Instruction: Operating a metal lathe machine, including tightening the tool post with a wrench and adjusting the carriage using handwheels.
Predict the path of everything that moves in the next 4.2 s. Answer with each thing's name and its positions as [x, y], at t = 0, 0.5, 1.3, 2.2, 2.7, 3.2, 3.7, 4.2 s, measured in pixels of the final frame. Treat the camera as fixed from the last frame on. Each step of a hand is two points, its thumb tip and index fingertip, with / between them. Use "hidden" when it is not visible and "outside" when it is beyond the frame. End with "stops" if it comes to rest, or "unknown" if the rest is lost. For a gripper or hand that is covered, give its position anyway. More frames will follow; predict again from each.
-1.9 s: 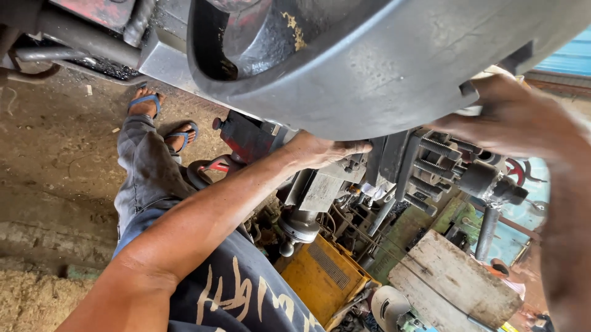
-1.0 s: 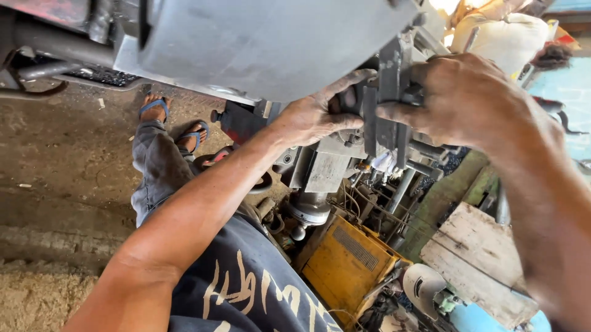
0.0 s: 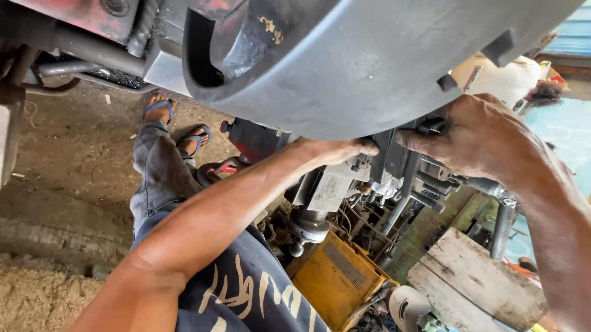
steel tool post wrench: [505, 214] [505, 214] [505, 214] [523, 222] [533, 245] [498, 164] [526, 223] [494, 181]
tool post with clamped cutting tool: [402, 157] [397, 150] [410, 152] [409, 147] stops
left hand: [375, 148]/[363, 153] [353, 147]/[369, 124] [340, 122]/[369, 122] [413, 101]/[394, 86] [414, 101]/[386, 64] [413, 109]/[388, 88] [410, 105]/[382, 91] [411, 107]/[388, 82]
right hand: [404, 139]/[411, 100] [398, 140]/[403, 133] [411, 133]/[419, 109] [494, 223]/[500, 204] [402, 292]/[460, 248] [550, 126]/[552, 115] [399, 244]/[442, 208] [522, 177]/[512, 167]

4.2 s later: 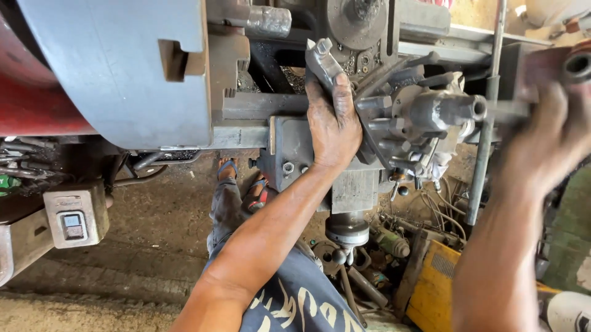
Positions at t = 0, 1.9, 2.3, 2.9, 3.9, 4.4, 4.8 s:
steel tool post wrench: [491, 112] hidden [485, 83] [455, 145] [465, 138] [467, 140] [464, 143]
tool post with clamped cutting tool: [374, 115] [394, 92] [378, 104] [359, 98] [343, 92] [352, 83] [356, 89]
left hand: [341, 81]/[329, 70] [338, 85]/[330, 67] [337, 84]/[335, 80] [315, 70]/[316, 60] [334, 96]/[333, 96] [346, 67]/[339, 56] [348, 66]/[345, 55]

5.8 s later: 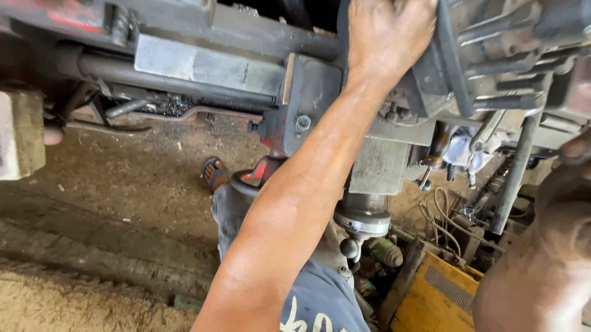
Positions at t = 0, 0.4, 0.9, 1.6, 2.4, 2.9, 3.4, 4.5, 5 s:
steel tool post wrench: [568, 20] hidden hidden hidden hidden outside stops
tool post with clamped cutting tool: [466, 51] [471, 74] [459, 11] stops
red and black carriage handwheel: [254, 179] [254, 179] [254, 179] [276, 181] [276, 177] [270, 183] [264, 189] [267, 185] [278, 173]
left hand: outside/[394, 7] [328, 28]/[319, 29] [223, 154]/[225, 154] [272, 203]/[241, 185] [261, 174]/[256, 167] [309, 205]/[310, 216] [233, 191]/[235, 187] [293, 200]/[302, 201] [291, 199]/[279, 218]
right hand: outside/[561, 171] [553, 142]/[525, 136] [385, 243]/[381, 245] [375, 248]/[361, 274] [382, 253]/[388, 250] [353, 268]/[339, 270] [351, 273]/[335, 274] [365, 271]/[350, 269] [416, 241]/[408, 224]

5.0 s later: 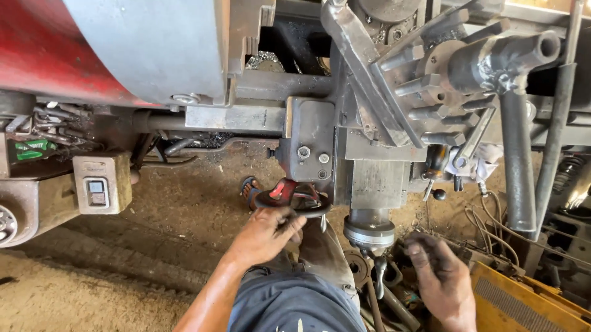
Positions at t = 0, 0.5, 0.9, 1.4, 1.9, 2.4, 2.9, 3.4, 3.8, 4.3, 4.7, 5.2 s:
steel tool post wrench: [514, 115] [514, 115] [514, 115] [489, 102] [542, 149] [542, 149] [542, 149] [528, 97] [544, 110] [545, 114] [554, 102] [554, 98]
tool post with clamped cutting tool: [402, 81] [402, 81] [403, 89] [402, 90] [387, 79] [413, 72] [405, 83] [408, 82] [412, 84] [406, 79] [411, 87] [403, 86]
red and black carriage handwheel: [292, 200] [273, 204] stops
left hand: [303, 220]/[297, 236] [294, 113]/[304, 99] [341, 15]/[343, 12] [349, 36]/[356, 49] [377, 27]/[359, 6] [354, 29]/[347, 17] [365, 19]/[357, 8] [358, 7]/[364, 33] [358, 5]/[364, 27] [359, 6]/[360, 18] [359, 10]/[365, 35] [354, 12]/[360, 27]
right hand: [416, 252]/[411, 237] [452, 253]/[446, 241] [562, 261]/[565, 228] [492, 160]/[494, 168] [520, 203]/[537, 224] [425, 223]/[455, 243] [441, 292]/[475, 304] [531, 150]/[544, 112] [522, 245]/[569, 276] [471, 283]/[481, 287] [525, 196]/[566, 222] [529, 137]/outside

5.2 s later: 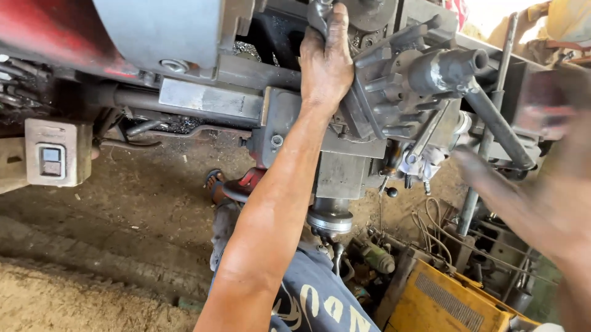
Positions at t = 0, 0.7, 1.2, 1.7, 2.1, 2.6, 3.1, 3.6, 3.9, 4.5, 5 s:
steel tool post wrench: [486, 107] [504, 36] [490, 50] [424, 22] [462, 77] [462, 84] [464, 83] [453, 117] stops
tool post with clamped cutting tool: [374, 85] [384, 79] [380, 92] [384, 89] [383, 82] [387, 82] [387, 79] [382, 99] [367, 112] [377, 76] [376, 78]
left hand: [340, 12]/[342, 29] [349, 14]/[347, 32] [349, 12]/[346, 42] outside/[351, 36] outside/[349, 26] outside/[348, 19] outside/[353, 23] [335, 75]/[340, 59] [350, 97]/[357, 91] [346, 4]/[349, 29] [347, 7]/[351, 31]
right hand: [467, 138]/[531, 135] [517, 45]/[509, 46] [511, 44]/[489, 44] [396, 53]/[400, 42] [418, 155]/[429, 153] [432, 152]/[435, 159] [424, 162]/[435, 152] [361, 248]/[363, 251] [333, 256]/[340, 249] [313, 248]/[303, 268] [330, 260]/[337, 260]

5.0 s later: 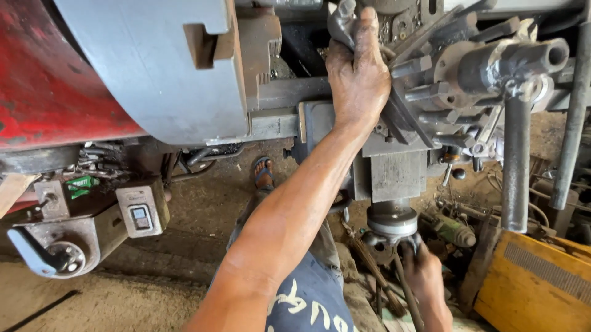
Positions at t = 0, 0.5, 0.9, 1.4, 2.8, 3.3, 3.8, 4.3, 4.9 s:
steel tool post wrench: [517, 124] [517, 124] [517, 124] [517, 124] [517, 124] [545, 77] [565, 43] [569, 69] [536, 102]
tool post with clamped cutting tool: [414, 85] [413, 88] [416, 85] [414, 85] [421, 87] [395, 109] [416, 89] [416, 86] [417, 81]
left hand: [365, 23]/[375, 36] [367, 23]/[378, 37] [369, 17]/[379, 34] [368, 21]/[376, 43] [377, 11]/[379, 23] [371, 18]/[369, 29] [367, 16]/[371, 29] [367, 15]/[373, 38] [370, 11]/[376, 30]
right hand: [396, 254]/[404, 251] [411, 257]/[405, 268] [382, 237]/[377, 242] [398, 247]/[402, 249] unknown

